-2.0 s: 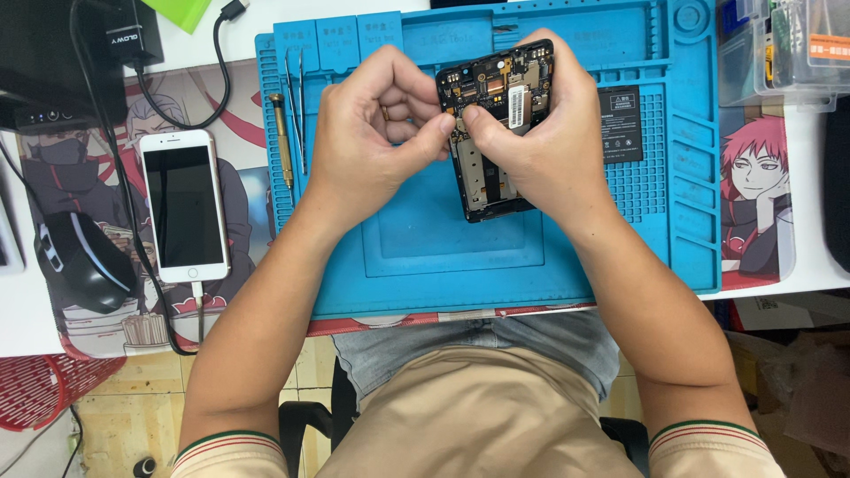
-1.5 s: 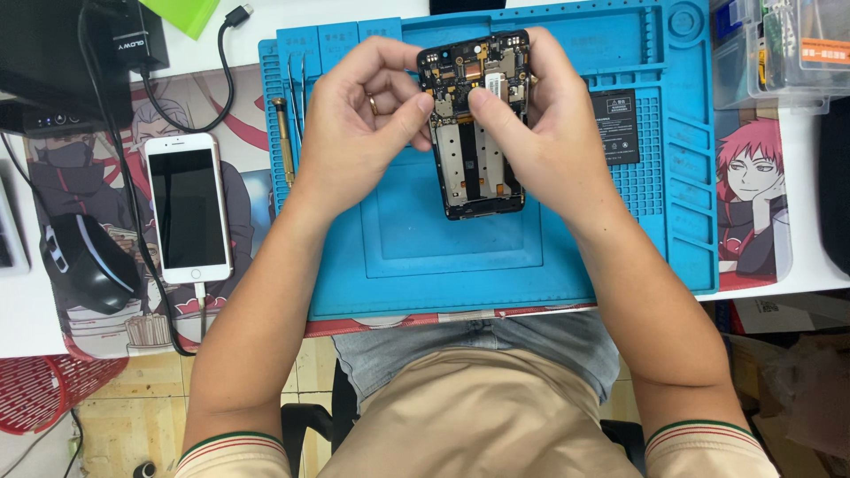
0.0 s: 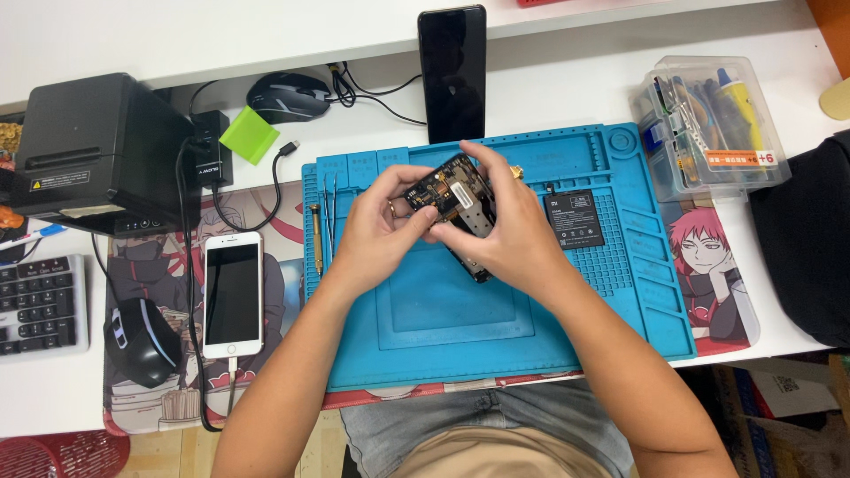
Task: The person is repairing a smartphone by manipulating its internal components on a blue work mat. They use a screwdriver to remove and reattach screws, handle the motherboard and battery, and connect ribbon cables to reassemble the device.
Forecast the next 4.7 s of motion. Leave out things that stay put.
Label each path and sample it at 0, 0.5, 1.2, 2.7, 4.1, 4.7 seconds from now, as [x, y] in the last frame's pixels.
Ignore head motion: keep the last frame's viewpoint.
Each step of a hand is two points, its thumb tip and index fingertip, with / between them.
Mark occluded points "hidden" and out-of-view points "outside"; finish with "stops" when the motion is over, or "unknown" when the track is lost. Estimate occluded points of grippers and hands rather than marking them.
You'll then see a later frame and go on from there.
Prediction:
opened smartphone with exposed motherboard: [467, 216] [470, 249] [466, 273] stops
tiny camera module with flex connector: hidden hidden [411, 217] [410, 215] [422, 286] [423, 287]
left hand: [433, 210]/[437, 174] [340, 155]/[343, 147] [370, 176]/[378, 173] [405, 205]/[401, 207] [418, 291]/[415, 294] [417, 294]/[419, 291]
right hand: [430, 231]/[460, 144] [470, 283]/[427, 208] [461, 304]/[419, 256] [454, 316]/[420, 252] [455, 312]/[423, 267] [453, 310]/[423, 275]

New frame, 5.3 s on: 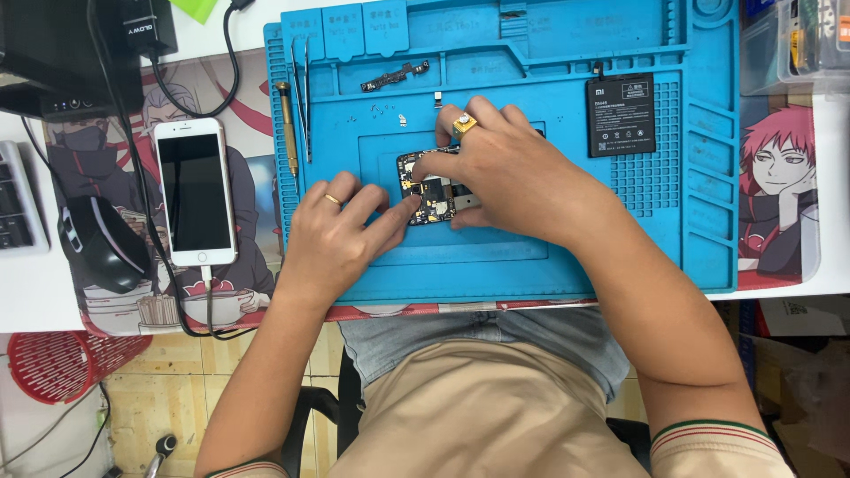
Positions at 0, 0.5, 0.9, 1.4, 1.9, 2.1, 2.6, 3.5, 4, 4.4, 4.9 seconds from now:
left hand: [409, 206]/[412, 203] [408, 208]/[415, 199] [411, 207]/[415, 201] [413, 206]/[411, 204] [410, 203]/[414, 202] [411, 205]/[414, 201] [413, 203]/[415, 199] [412, 202]/[392, 220] [366, 180]/[383, 178] [399, 105]/[401, 108] [434, 88]/[428, 89]
right hand: [457, 222]/[425, 177] [457, 223]/[423, 178] [456, 223]/[424, 176] [424, 184]/[420, 189] [417, 191]/[417, 186] [415, 190]/[416, 186] [418, 186]/[413, 187] [433, 219]/[427, 192] [440, 216]/[427, 186] [441, 149]/[442, 147] [477, 109]/[464, 98]

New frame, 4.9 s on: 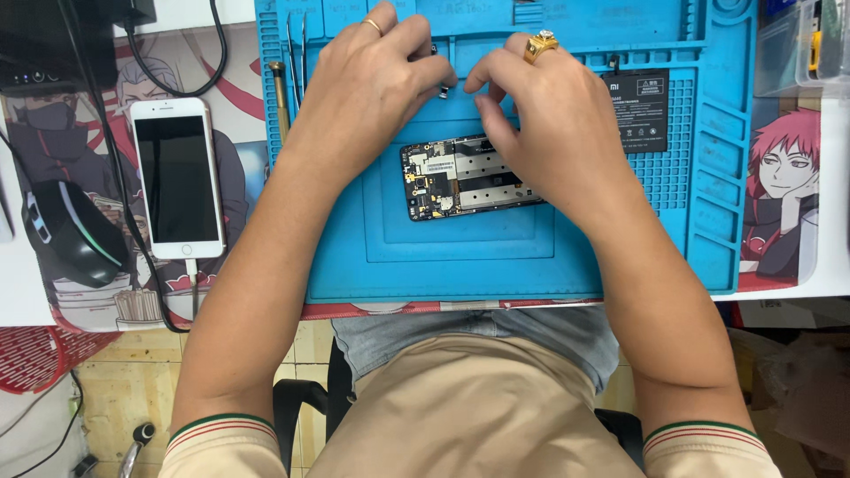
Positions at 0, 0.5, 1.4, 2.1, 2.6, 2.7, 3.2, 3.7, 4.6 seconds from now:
tiny black and silver camera module: [444, 90] [449, 99] hidden hidden hidden hidden [411, 204] [415, 202] [423, 205]
left hand: [443, 75]/[436, 75] [433, 94]/[424, 88] [396, 189]/[384, 209] [387, 189]/[387, 210] [387, 191]/[392, 209] [382, 198]/[388, 208] [408, 192]/[391, 205] [407, 207]/[402, 199] [399, 207]/[417, 203]
right hand: [490, 100]/[477, 88] [456, 115]/[462, 109] [445, 227]/[428, 151] [446, 226]/[432, 149] [445, 226]/[432, 149] [445, 225]/[432, 150] [443, 224]/[430, 150] [445, 226]/[431, 151] [438, 212]/[425, 145]

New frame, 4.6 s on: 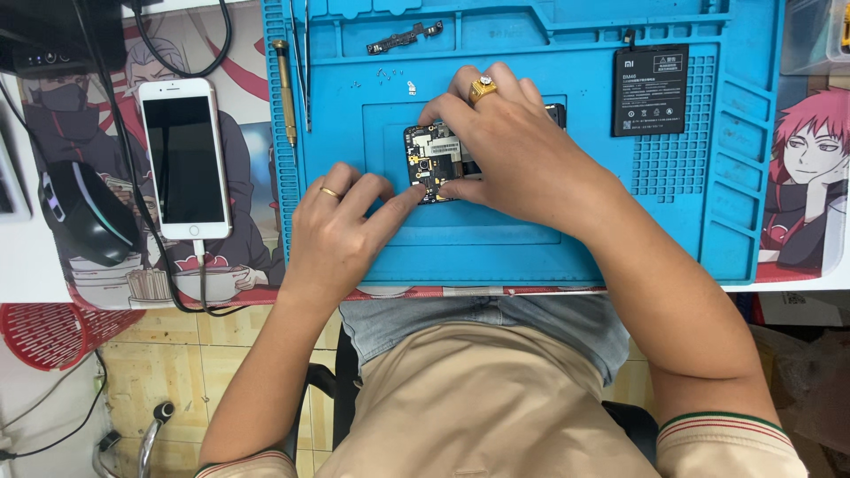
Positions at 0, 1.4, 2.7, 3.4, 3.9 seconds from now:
left hand: [401, 189]/[419, 185] [399, 197]/[418, 189] [412, 194]/[406, 190] [409, 190]/[394, 200] [394, 44]/[380, 34]
right hand: [441, 196]/[428, 125] [426, 179]/[425, 111] [426, 185]/[431, 107] [458, 172]/[449, 108] [477, 100]/[478, 68]

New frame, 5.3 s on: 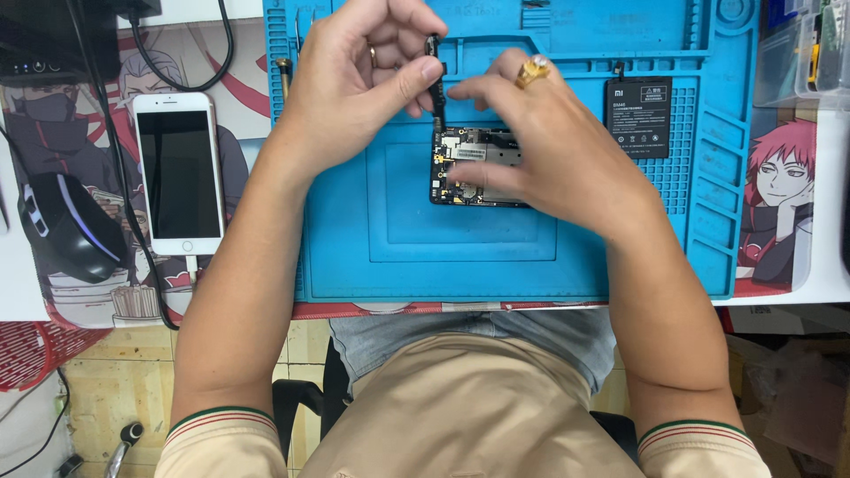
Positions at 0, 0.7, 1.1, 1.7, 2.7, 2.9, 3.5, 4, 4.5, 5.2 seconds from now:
narrow black plastic bracket: [436, 82] [467, 86] [448, 108] [436, 163] stops
gold precision screwdriver: [286, 97] [286, 97] [286, 97] [286, 97] [286, 97] [286, 97] [286, 97] [286, 97] [288, 116] [235, 7]
left hand: [438, 65]/[439, 34] [483, 136]/[464, 27] [443, 157]/[446, 59] [427, 208]/[431, 132] [431, 207]/[422, 145] [432, 209]/[422, 144] [434, 131]/[426, 134] [430, 128]/[428, 128] [264, 63]/[273, 69] outside/[235, 0]
right hand: [451, 178]/[453, 99] [461, 102]/[475, 128] [448, 123]/[462, 140] [475, 155]/[472, 118] [439, 174]/[468, 115] [434, 184]/[468, 115] [432, 183]/[462, 123] [433, 181]/[460, 126] [429, 198]/[457, 129] [433, 198]/[459, 127]

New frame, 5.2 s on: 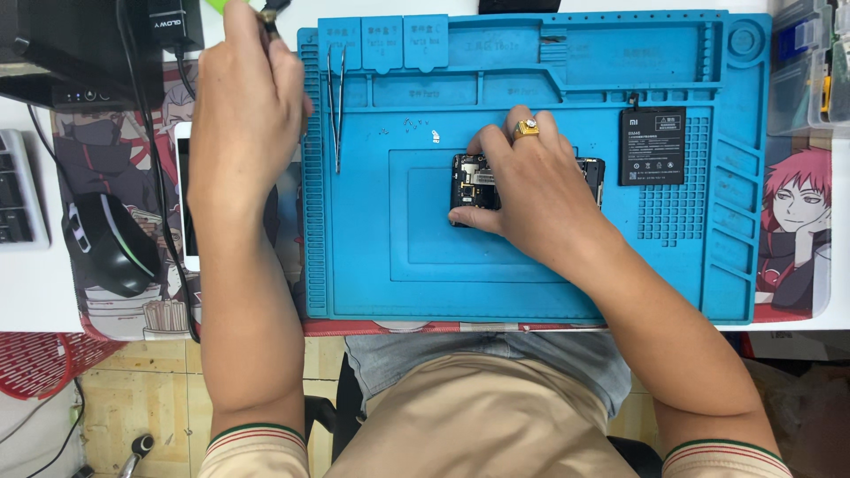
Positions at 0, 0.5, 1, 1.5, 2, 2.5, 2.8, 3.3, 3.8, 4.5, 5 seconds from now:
gold precision screwdriver: [280, 50] [366, 62] [360, 60] [429, 77] [434, 85] [454, 102] [461, 106] [464, 111] [476, 122] [470, 122] [474, 128]
left hand: [275, 41]/[277, 42] [372, 56]/[360, 7] [363, 48]/outside [436, 78]/[406, 14] [445, 86]/[410, 18] [469, 123]/[458, 58] [473, 124]/[468, 63] [474, 128]/[479, 74] [476, 125]/[506, 107] [474, 129]/[497, 103] [474, 129]/[500, 113]
right hand: [452, 221]/[479, 153] [455, 223]/[478, 150] [455, 213]/[482, 139] [454, 156]/[468, 132] [462, 149]/[476, 147] [447, 206]/[483, 124] [449, 206]/[489, 135] [448, 208]/[489, 138] [449, 203]/[484, 110] [449, 202]/[478, 126] [448, 202]/[481, 125]

